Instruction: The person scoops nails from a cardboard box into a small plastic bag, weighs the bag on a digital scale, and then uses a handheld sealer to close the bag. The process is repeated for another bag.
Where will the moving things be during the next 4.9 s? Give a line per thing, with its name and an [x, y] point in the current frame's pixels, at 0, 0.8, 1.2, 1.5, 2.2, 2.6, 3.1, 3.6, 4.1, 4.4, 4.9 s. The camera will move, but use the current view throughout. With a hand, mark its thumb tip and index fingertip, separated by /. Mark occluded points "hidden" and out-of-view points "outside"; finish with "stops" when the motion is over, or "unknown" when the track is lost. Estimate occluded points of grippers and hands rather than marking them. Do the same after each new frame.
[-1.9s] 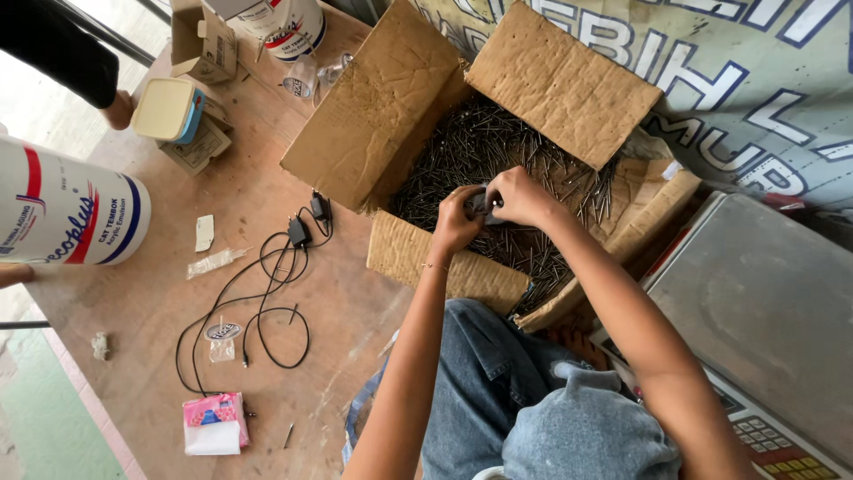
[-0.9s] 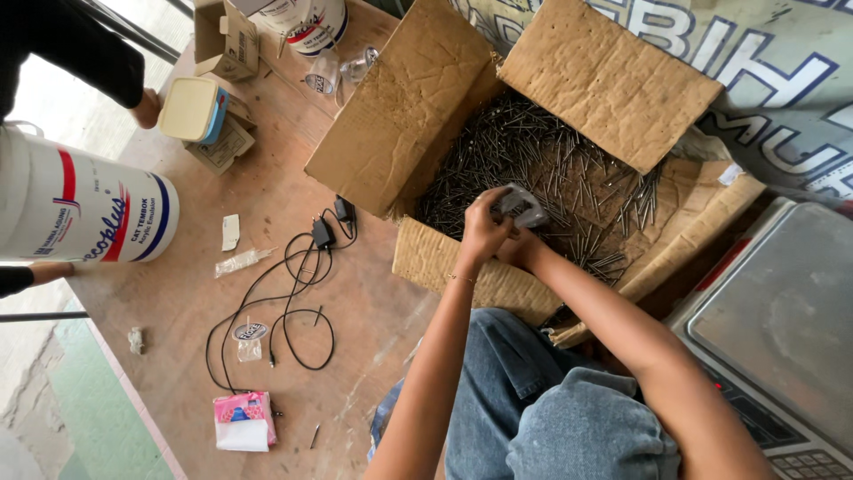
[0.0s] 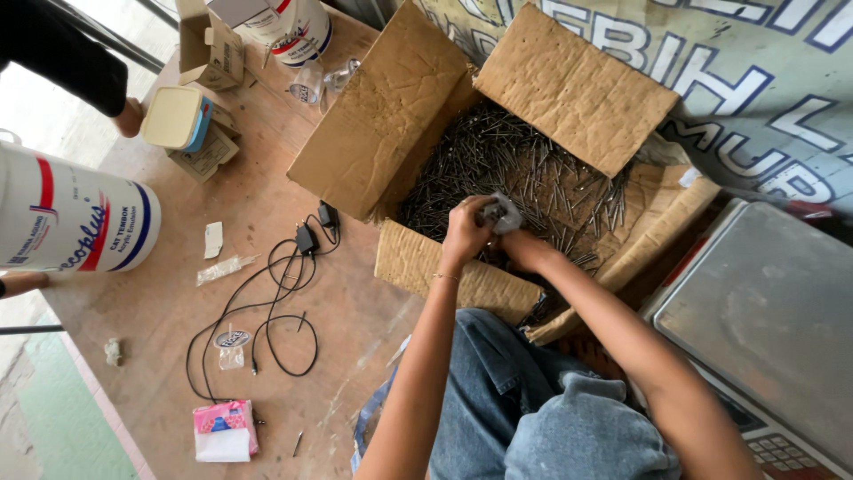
handful of steel nails: hidden hidden hidden hidden hidden [541, 239] [505, 211] hidden hidden hidden hidden
right hand: [493, 273]/[494, 258] [511, 221]/[501, 222] [507, 205]/[493, 195] [537, 273]/[523, 259] [543, 287]/[515, 270] [553, 261]/[541, 246] [512, 219]/[499, 208] [512, 214]/[495, 203] [515, 218]/[520, 205] [526, 196]/[529, 215] [568, 286]/[532, 254]

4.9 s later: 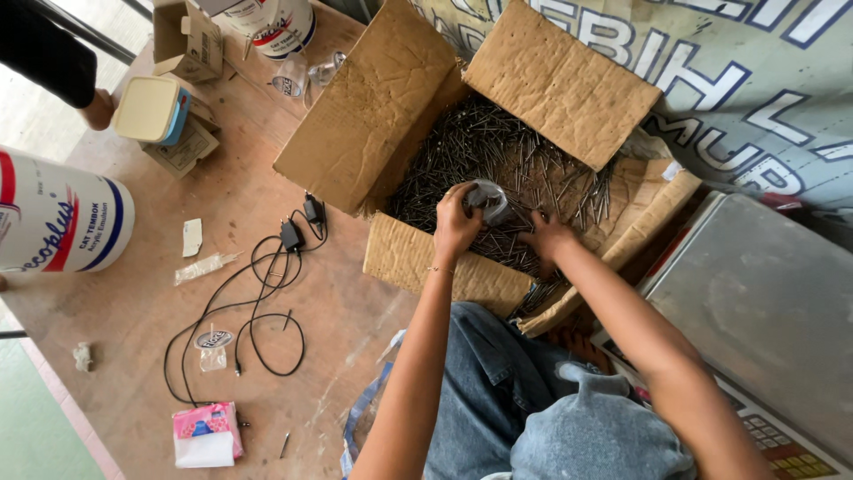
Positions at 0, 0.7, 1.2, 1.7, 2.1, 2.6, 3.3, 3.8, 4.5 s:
handful of steel nails: hidden [533, 219] [486, 184] hidden hidden hidden hidden hidden hidden
right hand: [548, 276]/[514, 246] [535, 244]/[526, 220] [496, 201]/[488, 190] [494, 185]/[487, 172] [512, 256]/[512, 205] [526, 253]/[517, 228] [508, 200]/[501, 187] [494, 191]/[506, 174] [532, 268]/[498, 249]

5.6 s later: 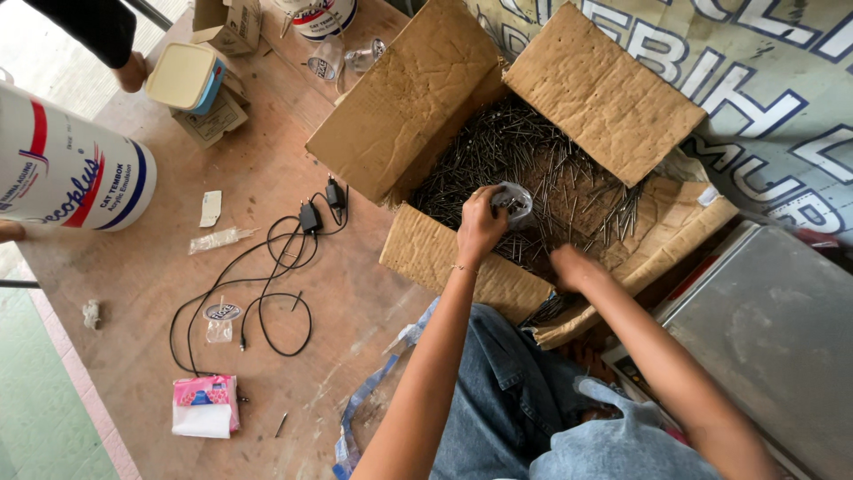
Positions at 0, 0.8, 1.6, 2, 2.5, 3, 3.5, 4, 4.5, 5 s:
handful of steel nails: hidden hidden hidden hidden hidden [561, 256] [520, 188] [520, 184] hidden hidden
right hand: [557, 300]/[559, 286] [523, 210]/[521, 192] [556, 282]/[527, 262] [548, 317]/[550, 287] [561, 328]/[553, 296] [572, 284]/[569, 264] [524, 210]/[522, 194] [518, 195]/[513, 183] [507, 264]/[495, 260] [469, 265]/[489, 235]

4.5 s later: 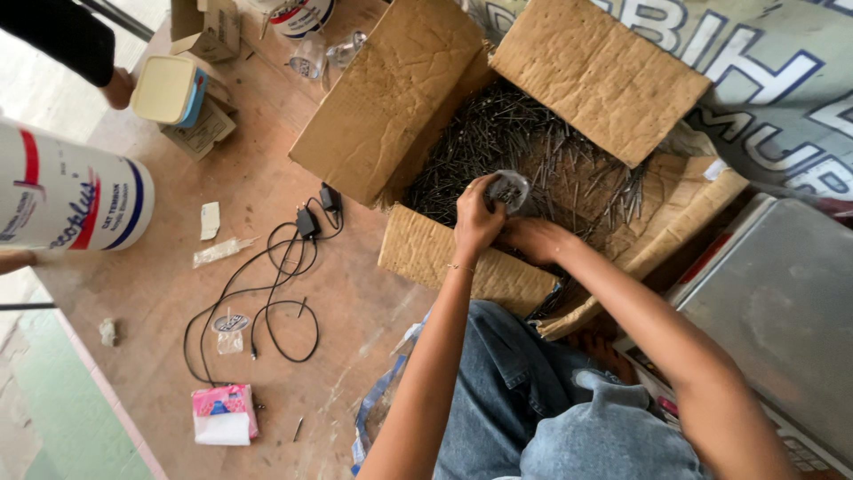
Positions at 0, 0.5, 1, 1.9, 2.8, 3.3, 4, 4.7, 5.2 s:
small clear plastic bag of nails: [508, 192] [513, 192] [512, 192] [513, 192] [519, 200] [662, 218] outside [822, 312] [822, 312]
left hand: [502, 203]/[506, 172] [507, 201]/[511, 170] [510, 203]/[514, 170] [512, 202]/[517, 167] [513, 206]/[514, 182] [669, 248]/[686, 216] outside [810, 401]/[839, 390] [793, 397]/[818, 365]
right hand: [512, 254]/[499, 251] [473, 257]/[492, 224] [541, 262]/[540, 264] [519, 177]/[517, 166] [532, 206]/[537, 203] [711, 263]/[728, 262] outside [837, 425]/outside [844, 425]/outside

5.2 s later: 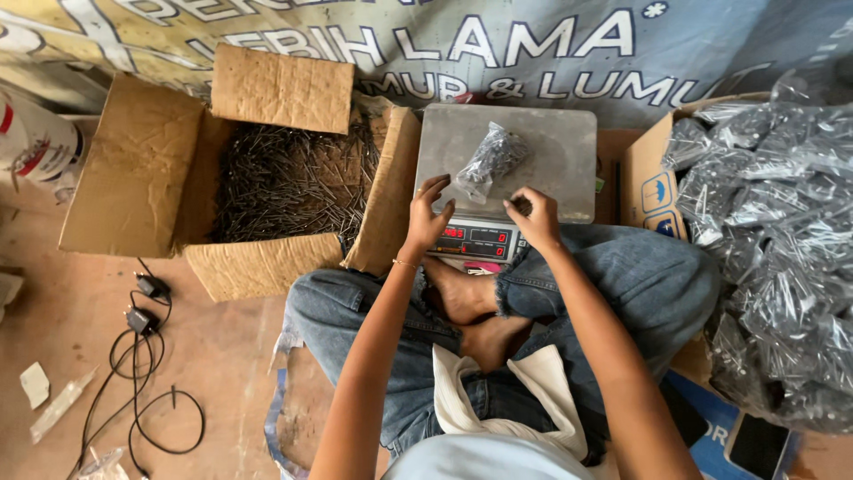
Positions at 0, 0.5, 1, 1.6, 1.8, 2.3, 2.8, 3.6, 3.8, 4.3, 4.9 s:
small bunch of steel nails: hidden hidden hidden hidden hidden hidden hidden hidden hidden [311, 180] [473, 145]
left hand: [462, 202]/[458, 177] [466, 201]/[462, 175] [460, 221]/[439, 165] [443, 229]/[426, 171] [446, 230]/[430, 171] [430, 224]/[409, 170] [287, 230]/[257, 206] [276, 223]/[248, 204] [278, 223]/[251, 204] [286, 227]/[257, 205] [470, 191]/[475, 182]
right hand: [500, 203]/[505, 200] [508, 205]/[515, 202] [507, 216]/[507, 195] [507, 209]/[504, 197] [507, 209]/[505, 197] [494, 217]/[487, 208] [307, 219]/[296, 211] [301, 222]/[298, 224] [314, 222]/[310, 217] [305, 193]/[301, 182] [470, 158]/[473, 142]

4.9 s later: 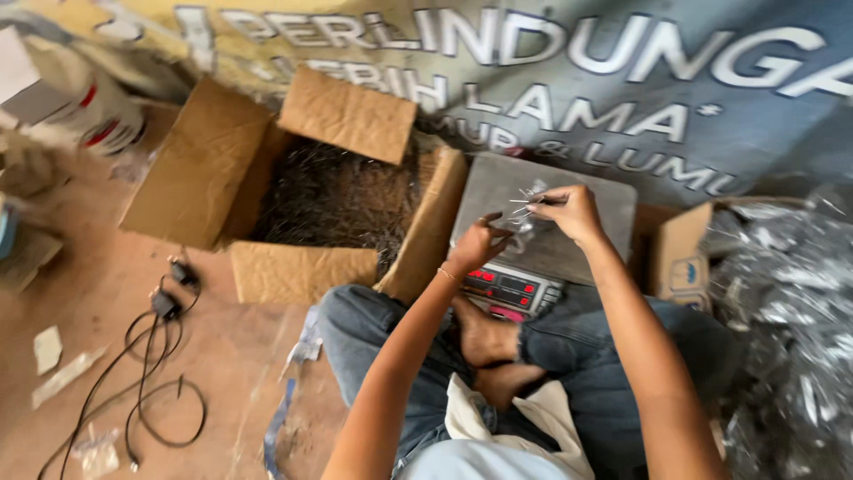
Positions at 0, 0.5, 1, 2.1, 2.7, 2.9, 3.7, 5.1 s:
small clear plastic bag of nails: [525, 220] [539, 216] [549, 205] [545, 197] [534, 225] stops
small bunch of steel nails: [530, 203] [572, 204] [564, 190] hidden hidden hidden hidden hidden
left hand: [519, 245]/[526, 237] [538, 235]/[551, 231] [565, 210]/[568, 181] [551, 175]/[560, 149] [569, 204]/[545, 164] [561, 254]/[534, 209] [525, 243]/[512, 195] [497, 240]/[493, 229]
right hand: [525, 214]/[530, 200] [554, 217]/[559, 203] [567, 199]/[571, 182] [559, 186]/[567, 185] [539, 203]/[549, 196] [536, 216]/[534, 211] [533, 226]/[542, 211] [493, 231]/[499, 230]

